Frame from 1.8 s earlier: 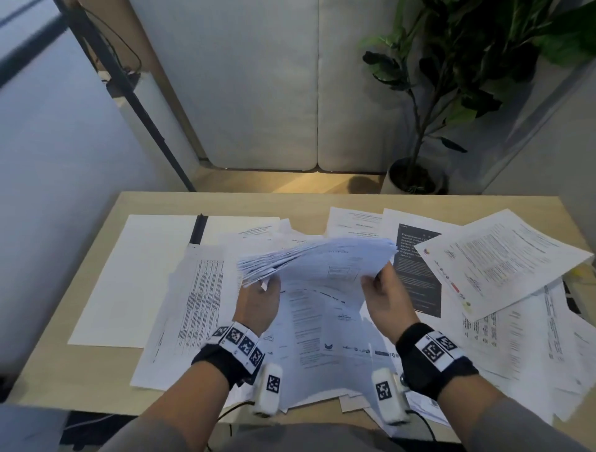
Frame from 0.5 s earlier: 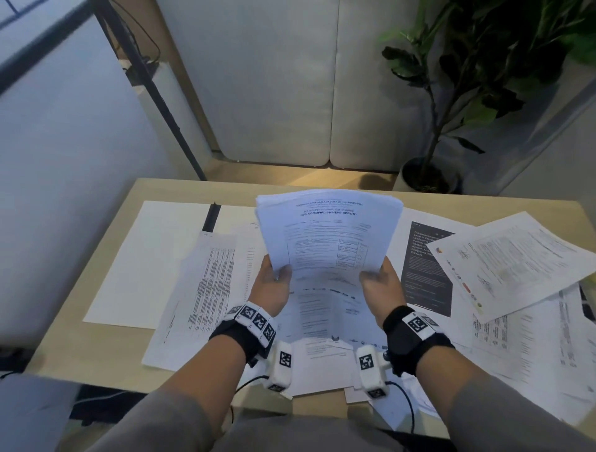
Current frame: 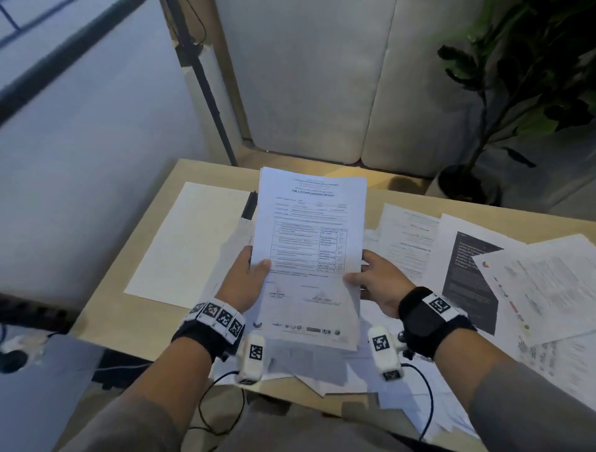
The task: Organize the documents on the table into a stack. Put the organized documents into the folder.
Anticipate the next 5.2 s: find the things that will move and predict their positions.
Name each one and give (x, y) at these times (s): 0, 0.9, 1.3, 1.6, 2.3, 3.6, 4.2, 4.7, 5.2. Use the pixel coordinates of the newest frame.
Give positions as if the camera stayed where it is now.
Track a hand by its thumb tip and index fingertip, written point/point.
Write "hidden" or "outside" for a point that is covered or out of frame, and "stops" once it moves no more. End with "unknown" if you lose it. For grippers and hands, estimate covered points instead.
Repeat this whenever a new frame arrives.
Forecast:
thick stack of printed forms: (309, 256) (163, 278) stops
bunch of papers topped by a report form: (545, 284) (545, 284) (545, 284) (545, 284) (545, 284) (460, 289) (460, 280) (494, 328) (478, 317)
papers topped by a resume with photo: hidden (338, 290) (338, 290) (338, 290) (338, 290) (405, 301) (422, 311) (428, 307) (415, 286)
left hand: (268, 259)/(266, 248) (123, 279)/(123, 272) (136, 273)/(133, 262) (227, 267)/(232, 258) (336, 303)/(304, 268) (375, 272)/(373, 283) (395, 296)/(371, 281) (386, 299)/(384, 298) (378, 274)/(379, 279)
right hand: (347, 280)/(342, 260) (178, 299)/(182, 294) (193, 281)/(200, 286) (300, 287)/(300, 294) (529, 308)/(570, 334) (498, 319)/(515, 320) (500, 307)/(498, 305) (554, 357)/(564, 356) (512, 338)/(555, 335)

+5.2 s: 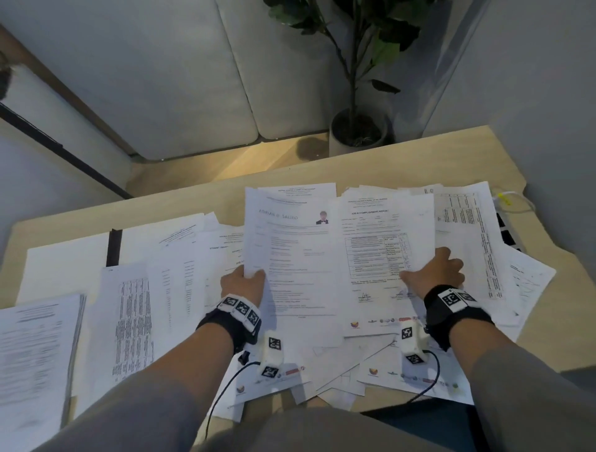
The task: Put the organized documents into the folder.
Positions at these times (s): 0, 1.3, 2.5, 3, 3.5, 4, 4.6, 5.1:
bunch of papers topped by a report form: (384, 261) (348, 284) (370, 286) (382, 283) (420, 242) (330, 275) (245, 305) (238, 303)
papers topped by a resume with photo: (296, 270) (231, 317) (192, 323) (158, 314) (124, 306) (171, 327) hidden hidden
left hand: (259, 272)/(260, 277) (189, 328)/(193, 319) (152, 332)/(146, 328) (113, 325)/(107, 314) (84, 323)/(76, 302) (142, 342)/(148, 324) (170, 333)/(159, 331) (150, 333)/(149, 328)
right hand: (402, 277)/(436, 258) (366, 291)/(386, 279) (389, 298)/(446, 279) (413, 279)/(420, 267) (453, 232)/(462, 220) (355, 266)/(352, 247) (284, 296)/(300, 282) (274, 291)/(284, 278)

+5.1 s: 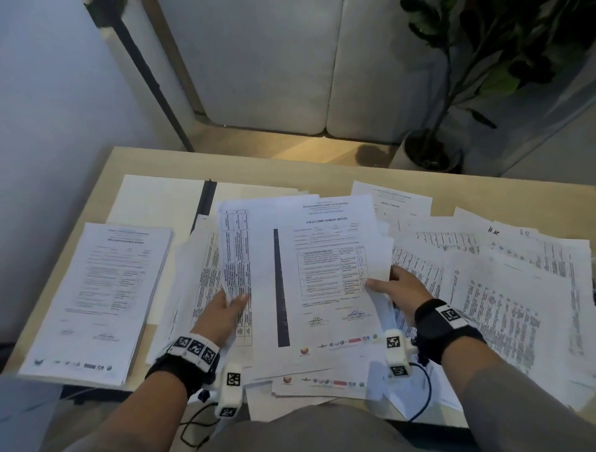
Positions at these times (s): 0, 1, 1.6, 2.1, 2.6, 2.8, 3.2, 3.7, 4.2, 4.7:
bunch of papers topped by a report form: (312, 284) (346, 208) (348, 221) (344, 241) (345, 214) (345, 214) (354, 234) (354, 228) (354, 230) (364, 231)
left hand: (249, 287)/(232, 283) (304, 227)/(304, 214) (308, 229)/(308, 207) (301, 223)/(291, 214) (299, 224)/(287, 204) (298, 219)/(293, 197) (307, 240)/(295, 220) (305, 241)/(290, 215) (304, 237)/(287, 207) (296, 209)/(322, 188)
right hand: (366, 284)/(373, 274) (391, 238)/(393, 218) (389, 234)/(394, 202) (394, 232)/(395, 208) (387, 222)/(393, 195) (391, 226)/(392, 194) (395, 254)/(399, 215) (395, 249)/(398, 216) (394, 252)/(400, 217) (418, 232)/(407, 193)

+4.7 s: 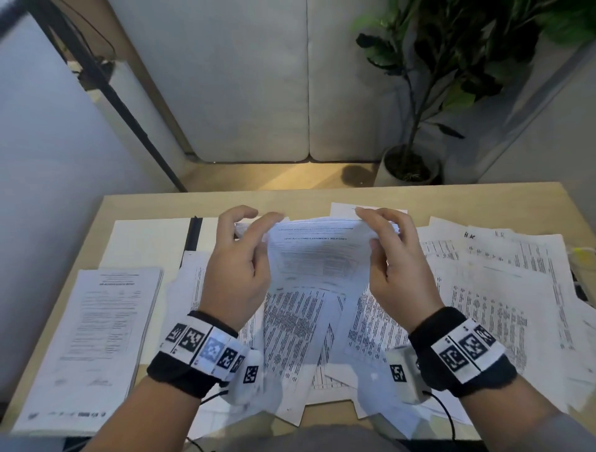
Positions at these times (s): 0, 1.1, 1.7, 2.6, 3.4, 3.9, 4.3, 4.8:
bunch of papers topped by a report form: (319, 252) (315, 254) (226, 288) (91, 342) (97, 341) (91, 324) stops
bunch of sheets printed with tables: (188, 294) (188, 294) (188, 294) (188, 294) (188, 294) (188, 294) (124, 332) (203, 273)
left hand: (260, 238)/(281, 216) (269, 291)/(273, 272) (172, 318)/(177, 306) (34, 371)/(50, 348) (49, 354)/(63, 335) (132, 323)/(138, 311) (192, 339)/(160, 306) (141, 287)/(134, 286)
right hand: (376, 246)/(358, 212) (357, 284)/(350, 259) (271, 304)/(258, 289) (116, 362)/(121, 354) (116, 347)/(142, 328) (208, 318)/(218, 316) (341, 332)/(370, 310) (396, 311)/(399, 302)

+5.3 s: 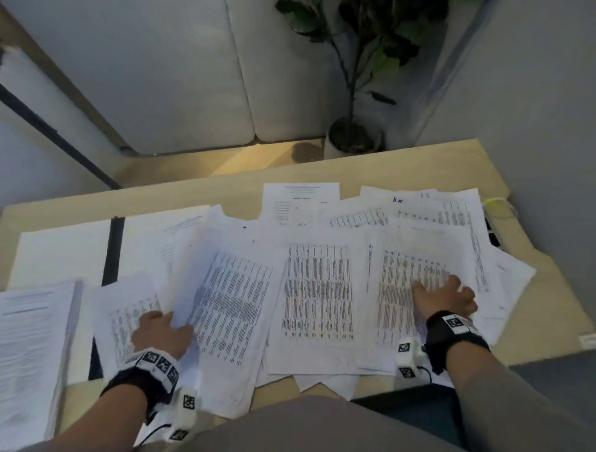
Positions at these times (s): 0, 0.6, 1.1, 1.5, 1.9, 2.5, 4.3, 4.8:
bunch of sheets printed with tables: (228, 308) (213, 261) (320, 294) (316, 284) (245, 281) (261, 281) (254, 277) (253, 279)
bunch of sheets printed with tables: (414, 294) (416, 300) (423, 297) (416, 310) (429, 301) (358, 297) stops
left hand: (187, 326)/(176, 322) (177, 274)/(173, 262) (278, 304)/(273, 302) (284, 299)/(250, 273) (209, 296)/(209, 295) (231, 305)/(223, 303) (251, 305)/(214, 302) (248, 309)/(233, 298)
right hand: (414, 283)/(451, 280) (425, 291)/(455, 288) (448, 290)/(477, 282) (447, 304)/(463, 294) (462, 292)/(463, 283) (389, 277)/(397, 265) stops

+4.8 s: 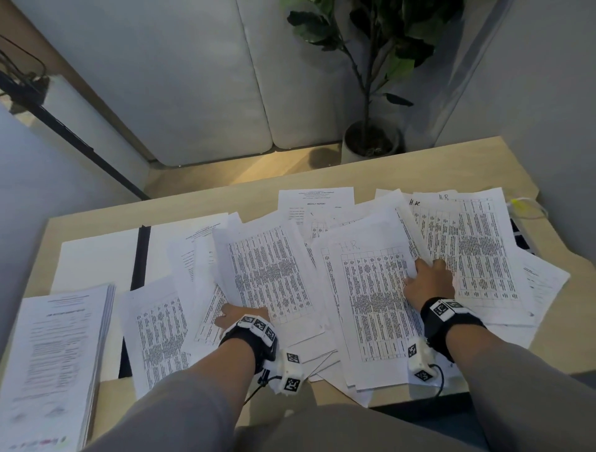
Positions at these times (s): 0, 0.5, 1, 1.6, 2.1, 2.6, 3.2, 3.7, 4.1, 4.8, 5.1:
bunch of sheets printed with tables: (268, 284) (269, 283) (215, 270) (263, 282) (269, 283) (231, 285) (247, 297) (244, 293) (245, 293) (204, 274) (212, 262)
bunch of sheets printed with tables: (374, 300) (377, 299) (438, 278) (377, 288) (366, 310) (405, 287) (352, 302) (382, 292) (388, 294) (458, 260) (447, 252)
left hand: (264, 314)/(250, 303) (261, 311)/(236, 308) (196, 280)/(180, 292) (247, 311)/(243, 315) (248, 311)/(244, 311) (214, 308)/(204, 306) (212, 314)/(210, 318) (207, 313)/(205, 313) (209, 313)/(205, 312) (186, 292)/(179, 290) (204, 274)/(198, 280)
right hand: (409, 280)/(417, 269) (410, 280)/(417, 270) (469, 258)/(471, 251) (401, 280)/(405, 272) (395, 317)/(403, 305) (434, 279)/(438, 268) (386, 288)/(388, 280) (422, 290)/(428, 275) (432, 292)/(438, 276) (483, 261)/(497, 258) (462, 259)/(456, 244)

